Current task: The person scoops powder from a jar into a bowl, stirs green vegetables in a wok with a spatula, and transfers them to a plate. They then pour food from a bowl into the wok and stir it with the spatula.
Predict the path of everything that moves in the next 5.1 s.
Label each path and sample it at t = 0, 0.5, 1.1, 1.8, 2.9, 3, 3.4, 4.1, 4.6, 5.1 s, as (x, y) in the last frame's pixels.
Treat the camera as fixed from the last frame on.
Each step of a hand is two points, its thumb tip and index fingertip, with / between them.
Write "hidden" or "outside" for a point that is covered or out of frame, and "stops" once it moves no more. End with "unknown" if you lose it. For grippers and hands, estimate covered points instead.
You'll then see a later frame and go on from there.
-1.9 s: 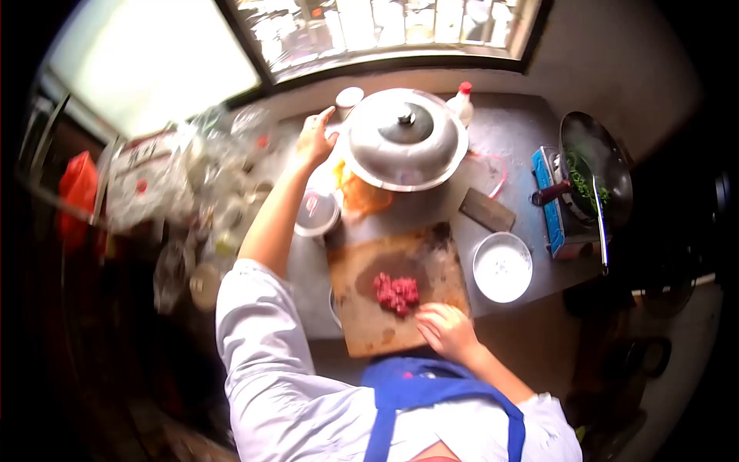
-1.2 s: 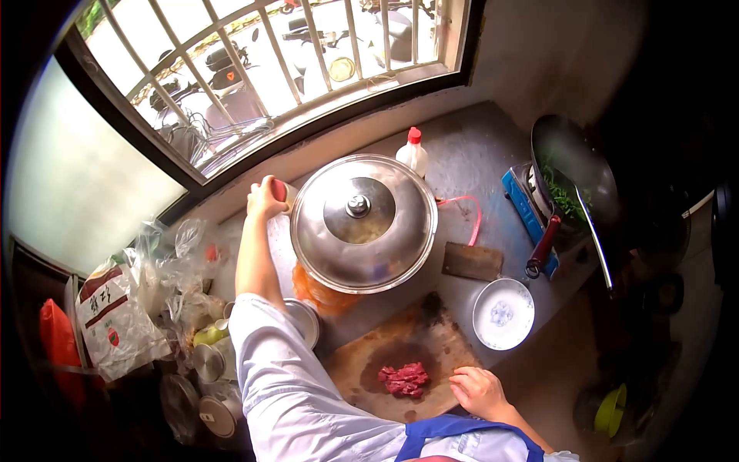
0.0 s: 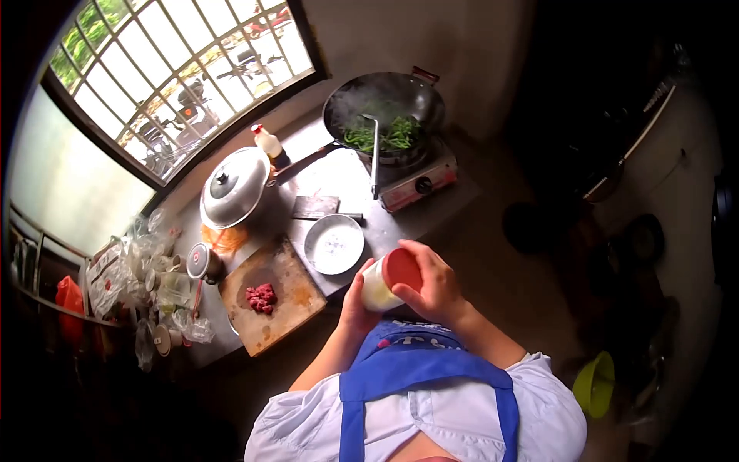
glass jar of white powder: (383, 285) (359, 289) (318, 269) (321, 258) (328, 250) (330, 249) (330, 244) (331, 231) (336, 217) (336, 215)
red jar lid: (403, 271) (354, 273) (302, 243) (306, 238) (312, 230) (314, 230) (312, 225) (310, 214) (312, 205) (313, 202)
small yellow spoon: hidden hidden (303, 268) (319, 260) (333, 232) (332, 230) (337, 224) (338, 205) (354, 158) (328, 180)
left hand: (356, 271)/(378, 259) (338, 267)/(371, 268) (289, 256)/(316, 242) (298, 252)/(311, 235) (298, 243)/(322, 231) (299, 243)/(323, 232) (298, 236)/(327, 226) (297, 223)/(324, 216) (303, 210)/(326, 203) (303, 206)/(327, 202)
right hand: (390, 295)/(405, 243) (351, 298)/(347, 243) (326, 264)/(327, 258) (345, 253)/(349, 254) (346, 243)/(342, 235) (343, 243)/(339, 235) (347, 225)/(346, 220) (353, 203)/(349, 198) (372, 151)/(369, 150) (340, 171)/(341, 166)

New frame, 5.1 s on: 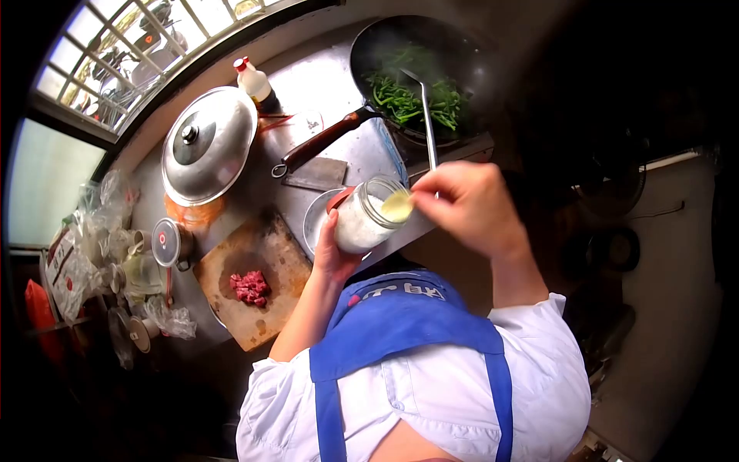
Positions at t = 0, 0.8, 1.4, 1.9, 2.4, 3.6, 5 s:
glass jar of white powder: (368, 216) (315, 330) (266, 360) (179, 315) (183, 301) stops
red jar lid: (339, 200) (269, 317) (238, 368) (173, 320) (170, 306) stops
small yellow spoon: (398, 206) (283, 350) hidden hidden hidden hidden hidden
long metal spatula: (428, 121) (428, 121) (428, 121) (428, 121) (428, 121) (494, 80) (491, 66)
left hand: (329, 209)/(353, 193) (259, 321)/(289, 305) (244, 346)/(267, 330) (217, 375)/(215, 361) (244, 306)/(238, 290) (328, 152)/(313, 144) (320, 158)/(311, 136)
right hand: (420, 197)/(421, 188) (282, 328)/(264, 308) (272, 381)/(244, 375) (185, 329)/(165, 318) (311, 205)/(317, 183) (521, 85)/(538, 96) (534, 86)/(549, 88)

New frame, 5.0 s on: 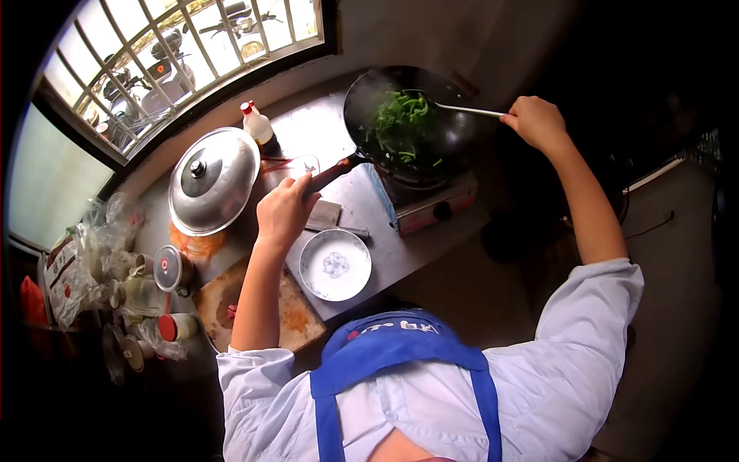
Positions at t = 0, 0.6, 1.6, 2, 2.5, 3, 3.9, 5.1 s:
long metal spatula: (468, 110) (437, 92) (468, 116) (449, 170) (435, 158) (442, 183) (442, 183) (448, 163)
left hand: (316, 198)/(308, 178) (315, 196)/(308, 177) (316, 196)/(308, 177) (317, 196)/(307, 178) (315, 201)/(298, 172) (313, 287)/(299, 271) (317, 303)/(307, 292) (321, 190)/(307, 183)
right hand: (507, 123)/(521, 124) (480, 93)/(493, 91) (501, 120)/(511, 127) (499, 217)/(495, 192) (464, 202)/(467, 184) (442, 219)/(456, 218) (441, 212)/(455, 210) (492, 203)/(488, 189)

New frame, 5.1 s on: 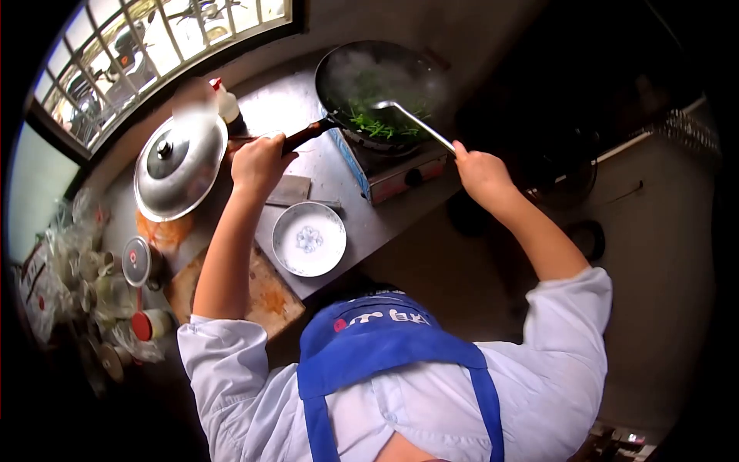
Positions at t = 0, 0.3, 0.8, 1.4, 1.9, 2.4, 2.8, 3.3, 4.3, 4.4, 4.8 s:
long metal spatula: (421, 124) (423, 111) (477, 98) (463, 82) (456, 58) (417, 64) (409, 73) (453, 89) (418, 59) (433, 69) (412, 79)
left hand: (294, 155)/(279, 150) (293, 156)/(278, 149) (295, 155)/(280, 148) (293, 157)/(282, 142) (294, 154)/(281, 137) (292, 154)/(283, 134) (291, 155)/(284, 134) (270, 169)/(261, 140) stops
right hand: (467, 160)/(462, 148) (462, 138)/(465, 142) (527, 103)/(522, 94) (491, 76)/(505, 85) (489, 62)/(500, 64) (459, 63)/(478, 59) (439, 73)/(453, 68) (486, 86)/(502, 99) (464, 62)/(484, 61) (482, 74)/(505, 73) (460, 75)/(460, 79)

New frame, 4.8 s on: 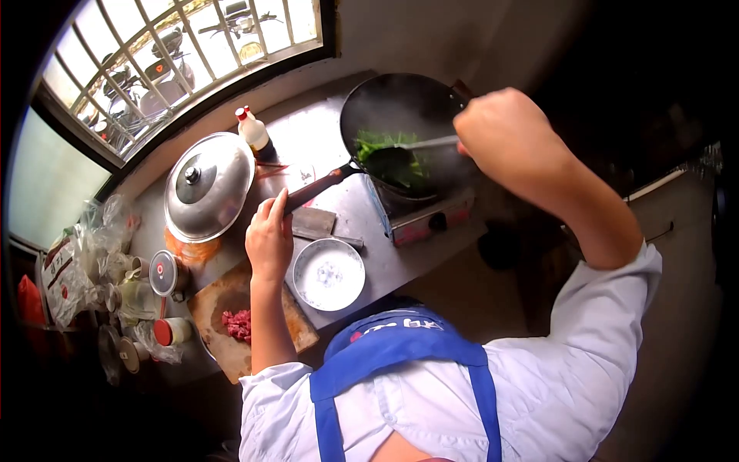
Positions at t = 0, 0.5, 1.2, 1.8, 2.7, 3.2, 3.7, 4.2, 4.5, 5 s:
long metal spatula: (430, 143) (505, 136) (490, 111) (464, 162) (456, 178) (469, 164) (439, 136) (491, 129) (465, 119) (448, 95)
right hand: (482, 140)/(482, 145) (539, 122)/(556, 133) (524, 111)/(540, 117) (520, 191)/(537, 189) (497, 212)/(499, 211) (519, 167)/(527, 164) (484, 142)/(492, 143) (522, 121)/(538, 133) (502, 129)/(524, 129) (488, 91)/(505, 96)

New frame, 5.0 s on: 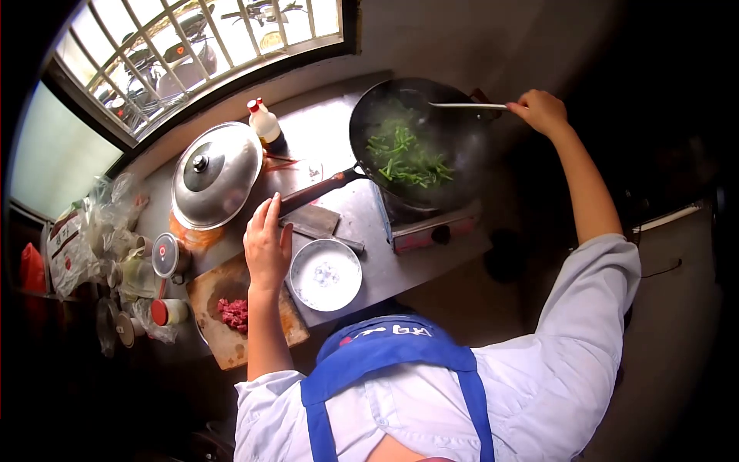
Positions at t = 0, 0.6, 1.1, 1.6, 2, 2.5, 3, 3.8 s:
long metal spatula: (464, 105) (450, 149) (508, 147) (500, 126) (451, 107) (483, 207) (468, 182) (479, 212)
left hand: (286, 226)/(276, 195) (288, 224)/(277, 196) (299, 214)/(294, 188) (298, 208)/(300, 186) (297, 208)/(299, 187) (298, 207)/(299, 186) (315, 239)/(310, 218) unknown
right hand: (507, 105)/(524, 113) (492, 150)/(509, 153) (539, 147)/(556, 163) (546, 139)/(564, 149) (498, 117)/(511, 119) (530, 249)/(535, 248) (515, 224)/(513, 218) (502, 232)/(503, 230)

